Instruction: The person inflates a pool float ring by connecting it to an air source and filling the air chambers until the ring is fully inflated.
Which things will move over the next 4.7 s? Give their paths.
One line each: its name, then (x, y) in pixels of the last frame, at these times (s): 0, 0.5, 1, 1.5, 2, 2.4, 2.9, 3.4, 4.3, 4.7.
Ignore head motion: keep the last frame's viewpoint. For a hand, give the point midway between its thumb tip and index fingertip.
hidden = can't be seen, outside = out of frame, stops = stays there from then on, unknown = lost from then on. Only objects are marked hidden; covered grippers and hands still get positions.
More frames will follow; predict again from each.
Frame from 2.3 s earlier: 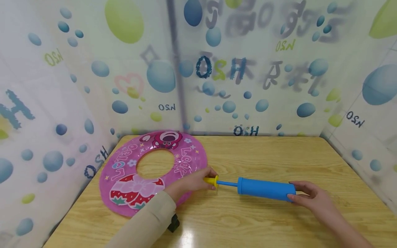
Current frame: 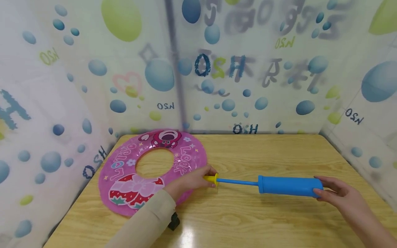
blue hand air pump with yellow nozzle: (280, 185) (259, 183) (240, 182) (238, 181) (256, 181) (273, 183) (280, 187) (258, 185) (239, 182) (254, 180)
right hand: (310, 184) (287, 180) (262, 179) (260, 180) (282, 179) (301, 183) (311, 188) (285, 186) (261, 180) (280, 176)

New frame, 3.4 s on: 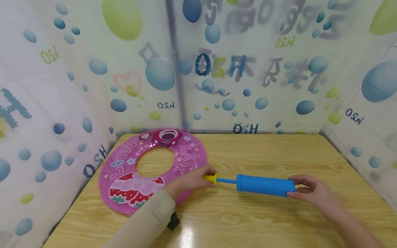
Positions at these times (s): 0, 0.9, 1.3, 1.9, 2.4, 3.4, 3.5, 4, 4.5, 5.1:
blue hand air pump with yellow nozzle: (258, 185) (238, 181) (254, 179) (280, 182) (271, 181) (237, 179) (237, 179) (260, 176) (280, 182) (254, 180)
right hand: (285, 185) (260, 180) (280, 176) (312, 180) (300, 178) (260, 176) (261, 175) (288, 171) (312, 179) (280, 175)

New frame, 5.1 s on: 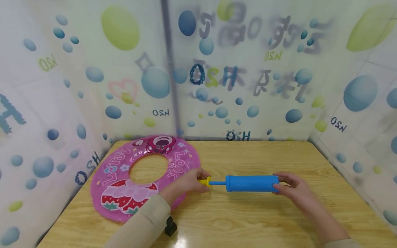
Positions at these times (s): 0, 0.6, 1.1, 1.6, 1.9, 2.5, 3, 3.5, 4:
blue hand air pump with yellow nozzle: (246, 184) (229, 183) (253, 180) (266, 183) (250, 184) (230, 184) (239, 179) (261, 180) (258, 185)
right hand: (271, 179) (253, 178) (280, 174) (295, 178) (275, 180) (252, 179) (263, 173) (289, 176) (284, 182)

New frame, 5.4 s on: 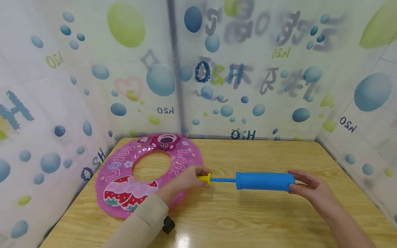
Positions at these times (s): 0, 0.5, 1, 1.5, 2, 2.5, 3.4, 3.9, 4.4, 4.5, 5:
blue hand air pump with yellow nozzle: (257, 181) (271, 185) (247, 185) (235, 185) (249, 180) (270, 180) (245, 183) (234, 185) (246, 181) (250, 182) (266, 186)
left hand: (208, 179) (204, 179) (206, 182) (211, 183) (209, 181) (204, 179) (206, 181) (209, 184) (206, 181) (205, 181) (199, 181)
right hand: (286, 177) (300, 182) (272, 183) (258, 181) (274, 176) (300, 178) (271, 180) (258, 183) (273, 177) (277, 178) (298, 183)

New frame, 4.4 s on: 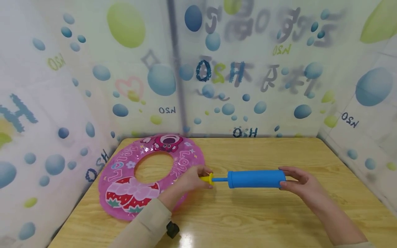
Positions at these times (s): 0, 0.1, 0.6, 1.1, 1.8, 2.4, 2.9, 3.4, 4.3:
pink inflatable swim ring: (140, 185) (139, 184) (135, 183) (135, 184) (140, 188) (136, 186) (131, 183) (134, 185) (139, 189)
blue hand air pump with yellow nozzle: (249, 179) (253, 180) (269, 183) (253, 185) (236, 187) (253, 181) (267, 182) (251, 185) (243, 184)
left hand: (209, 180) (209, 179) (203, 180) (205, 182) (210, 186) (205, 180) (198, 179) (203, 181) (211, 183)
right hand: (276, 174) (280, 175) (301, 180) (280, 183) (260, 184) (281, 178) (300, 179) (280, 184) (269, 181)

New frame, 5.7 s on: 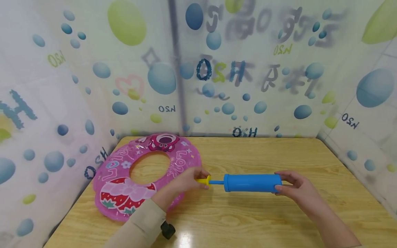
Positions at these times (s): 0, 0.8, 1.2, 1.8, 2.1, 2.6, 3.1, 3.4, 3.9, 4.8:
blue hand air pump with yellow nozzle: (246, 183) (241, 178) (256, 181) (255, 181) (241, 182) (232, 181) (250, 177) (262, 180) (257, 184) (240, 181)
right hand: (272, 178) (268, 171) (287, 175) (285, 176) (268, 178) (258, 176) (278, 173) (291, 178) (286, 184) (265, 179)

